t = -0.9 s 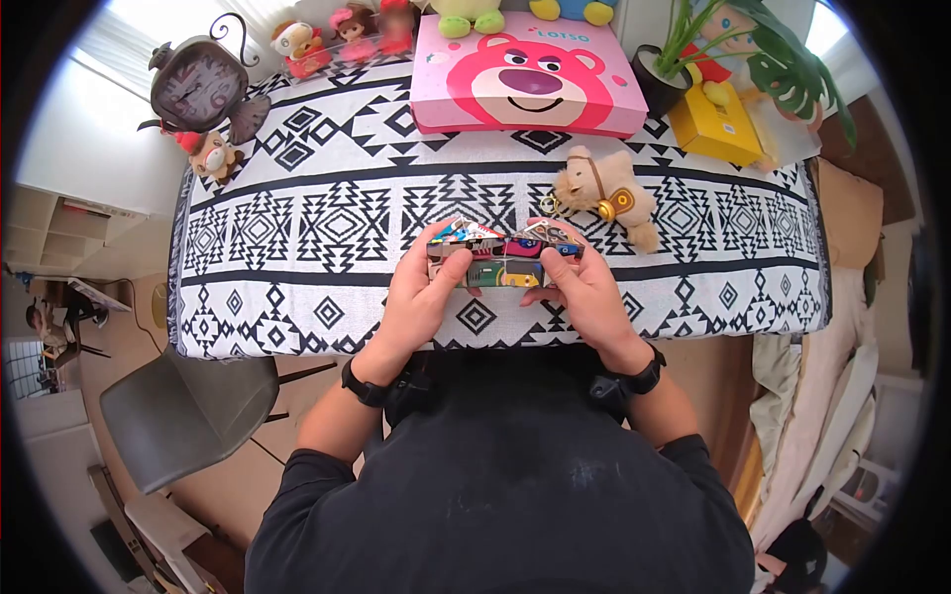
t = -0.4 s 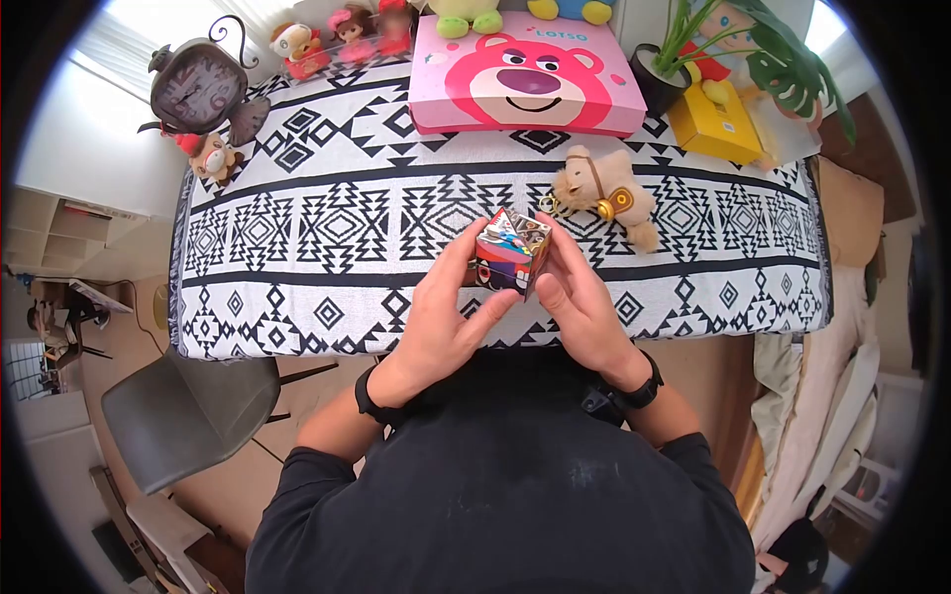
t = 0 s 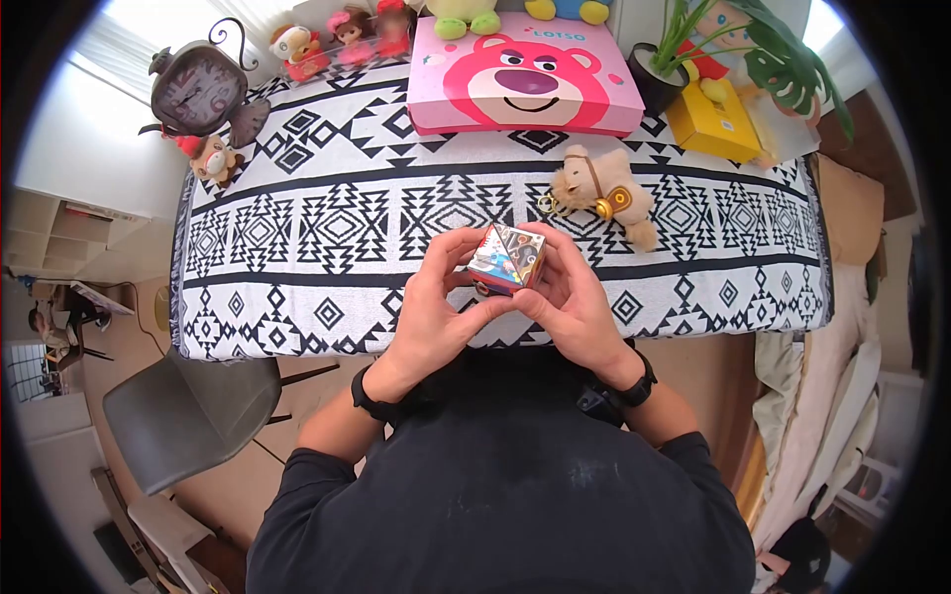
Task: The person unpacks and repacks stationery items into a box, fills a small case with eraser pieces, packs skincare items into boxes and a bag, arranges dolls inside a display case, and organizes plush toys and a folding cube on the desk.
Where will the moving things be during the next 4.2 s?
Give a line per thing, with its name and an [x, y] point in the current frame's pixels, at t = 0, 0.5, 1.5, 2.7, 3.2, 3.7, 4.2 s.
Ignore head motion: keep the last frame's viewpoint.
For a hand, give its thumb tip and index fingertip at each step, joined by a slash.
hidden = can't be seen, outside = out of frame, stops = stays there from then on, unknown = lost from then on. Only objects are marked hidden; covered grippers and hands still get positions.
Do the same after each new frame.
colorful folding puzzle cube: [508, 260] [516, 270] [510, 283] [485, 261] [489, 262] [491, 269] [491, 273]
left hand: [515, 302]/[485, 231] [505, 302]/[490, 237] [505, 323]/[506, 251] [489, 305]/[477, 229] [470, 267]/[481, 242] [484, 269]/[486, 259] [487, 277]/[491, 264]
right hand: [516, 295]/[519, 224] [518, 287]/[523, 229] [512, 327]/[531, 204] [511, 292]/[516, 236] [515, 278]/[525, 223] [503, 309]/[504, 285] [508, 301]/[513, 286]

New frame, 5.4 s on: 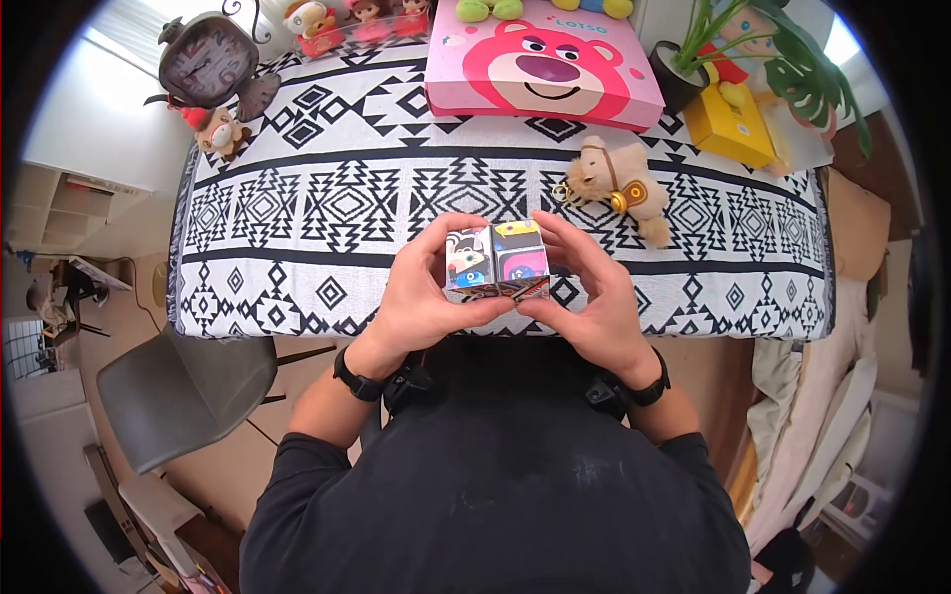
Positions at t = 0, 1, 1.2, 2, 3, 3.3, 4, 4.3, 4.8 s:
colorful folding puzzle cube: [496, 260] [500, 278] [500, 277] [298, 97] [310, 91] [314, 90] [305, 92] stops
beige camel plush keychain: [618, 184] [618, 184] [618, 184] [618, 184] [618, 184] [618, 184] [618, 184] [615, 176] [524, 218]
left hand: [509, 306]/[492, 226] [478, 305]/[500, 243] [473, 302]/[498, 241] [285, 117]/[284, 80] [292, 110]/[301, 74] [296, 108]/[299, 76] [303, 90]/[288, 51] [339, 118]/[332, 81] [535, 254]/[516, 196]
right hand: [516, 308]/[535, 212] [511, 311]/[515, 229] [508, 312]/[518, 223] [546, 295]/[574, 226] [551, 275]/[576, 219] [552, 276]/[576, 222] [645, 225]/[667, 188] [634, 206]/[652, 170] [536, 265]/[577, 204]

